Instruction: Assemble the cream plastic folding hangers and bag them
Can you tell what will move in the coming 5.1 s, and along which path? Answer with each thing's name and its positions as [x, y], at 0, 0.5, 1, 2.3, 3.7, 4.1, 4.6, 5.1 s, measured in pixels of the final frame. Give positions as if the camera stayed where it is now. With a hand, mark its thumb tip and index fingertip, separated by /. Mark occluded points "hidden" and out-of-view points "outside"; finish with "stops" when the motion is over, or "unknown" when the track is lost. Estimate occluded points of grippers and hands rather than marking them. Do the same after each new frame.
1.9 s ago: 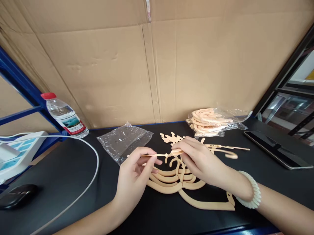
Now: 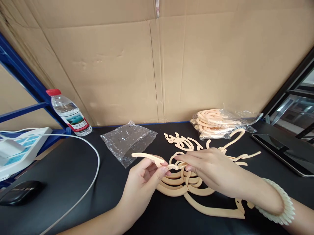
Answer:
cream plastic folding hanger: [221, 154] [216, 151] [216, 150] [213, 151] [218, 155] [219, 158] [221, 155] [219, 155]
left hand: [168, 165]/[167, 169] [170, 168]/[170, 171] [169, 169]/[172, 170] [175, 174]/[174, 177] [175, 174]/[175, 177] [175, 174]/[177, 179] [179, 175]/[174, 176] [184, 176]/[173, 177]
right hand: [189, 164]/[176, 162] [189, 165]/[182, 172] [191, 164]/[183, 172] [185, 170]/[186, 181] [187, 169]/[187, 182] [184, 173]/[184, 184] [189, 168]/[188, 179] [190, 170]/[186, 182]

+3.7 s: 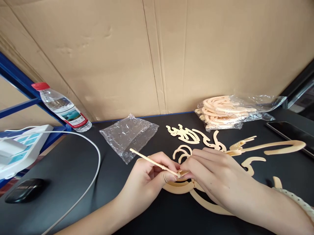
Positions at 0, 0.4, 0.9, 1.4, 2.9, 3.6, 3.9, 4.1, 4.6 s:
cream plastic folding hanger: [232, 151] [233, 155] [237, 152] [234, 152] [243, 160] [219, 142] [212, 131] [201, 146] [198, 157]
left hand: [179, 173]/[179, 177] [178, 173]/[181, 179] [183, 176]/[177, 177] [190, 179]/[176, 177] [179, 169]/[184, 174] [167, 153]/[162, 153] [157, 150]/[155, 153] [151, 153]/[149, 157] [146, 152]/[144, 158]
right hand: [192, 167]/[192, 180] [189, 172]/[190, 184] [195, 167]/[193, 178] [197, 169]/[191, 182] [193, 166]/[186, 172] [242, 191]/[237, 199] [286, 146]/[262, 141] [273, 135]/[267, 136] [246, 124]/[249, 133]

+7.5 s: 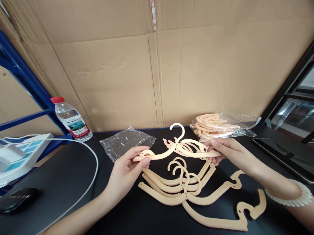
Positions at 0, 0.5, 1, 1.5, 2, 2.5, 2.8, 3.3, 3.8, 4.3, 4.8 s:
cream plastic folding hanger: [175, 148] [177, 149] [179, 157] [166, 216] [167, 197] [162, 195] [162, 195] [162, 185] [152, 189] [156, 183] [149, 183]
left hand: [149, 157]/[149, 149] [151, 160]/[152, 149] [135, 183]/[128, 159] outside/[220, 230] [223, 226]/[205, 223] [214, 220]/outside [213, 219]/outside [217, 224]/[208, 220] [215, 224]/[205, 226] [214, 224]/outside [203, 215]/[199, 217]
right hand: [208, 140]/[206, 154] [204, 149]/[203, 159] [274, 157]/[272, 161] outside/[264, 234] outside outside outside outside outside outside outside

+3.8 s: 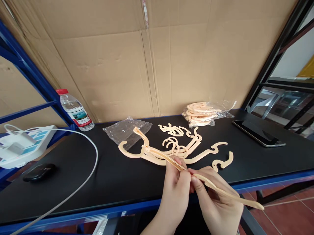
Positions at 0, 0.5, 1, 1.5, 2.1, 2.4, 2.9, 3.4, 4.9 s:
cream plastic folding hanger: [148, 149] [151, 144] [146, 143] [153, 140] [147, 132] [144, 140] [143, 144] [144, 145] [141, 150]
left hand: [191, 166]/[185, 169] [189, 162]/[186, 171] [182, 158]/[180, 162] [192, 164]/[184, 171] [179, 157]/[172, 159] [183, 158]/[178, 159] [183, 160]/[179, 161] [184, 161]/[178, 161] [183, 163]/[176, 165]
right hand: [193, 177]/[189, 172] [192, 170]/[188, 175] [190, 173]/[188, 170] [191, 173]/[189, 174] [189, 170]/[189, 176] [201, 151]/[196, 163] [191, 156]/[188, 160] [189, 158]/[187, 164] [184, 159]/[186, 166]

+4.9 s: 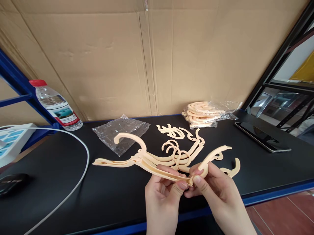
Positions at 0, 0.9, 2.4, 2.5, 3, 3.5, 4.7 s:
cream plastic folding hanger: [137, 159] [157, 155] [172, 169] [168, 169] [154, 159] [152, 151] [154, 130]
left hand: [189, 177]/[181, 179] [206, 188]/[198, 181] [151, 138]/[151, 135] [157, 138]/[157, 136] [158, 133]/[160, 140] [152, 135]/[151, 137] [146, 119]/[139, 108]
right hand: [192, 173]/[192, 179] [191, 185]/[183, 174] [195, 146]/[194, 147] [190, 141]/[189, 141] [165, 132]/[164, 129] [161, 128]/[158, 130] [167, 115]/[166, 109]

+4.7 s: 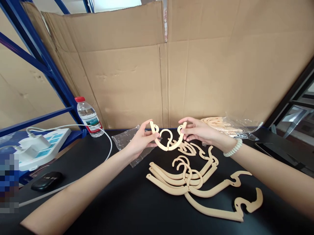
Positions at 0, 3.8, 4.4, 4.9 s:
cream plastic folding hanger: [168, 147] [164, 161] stops
cream plastic folding hanger: [187, 192] [184, 186] [191, 201] [193, 194]
left hand: [160, 134]/[154, 122] outside [211, 211]/[220, 213] [175, 198]/[184, 192]
right hand: [180, 131]/[179, 125] [255, 210]/[247, 205] [268, 209]/[262, 202] [274, 206]/[268, 204]

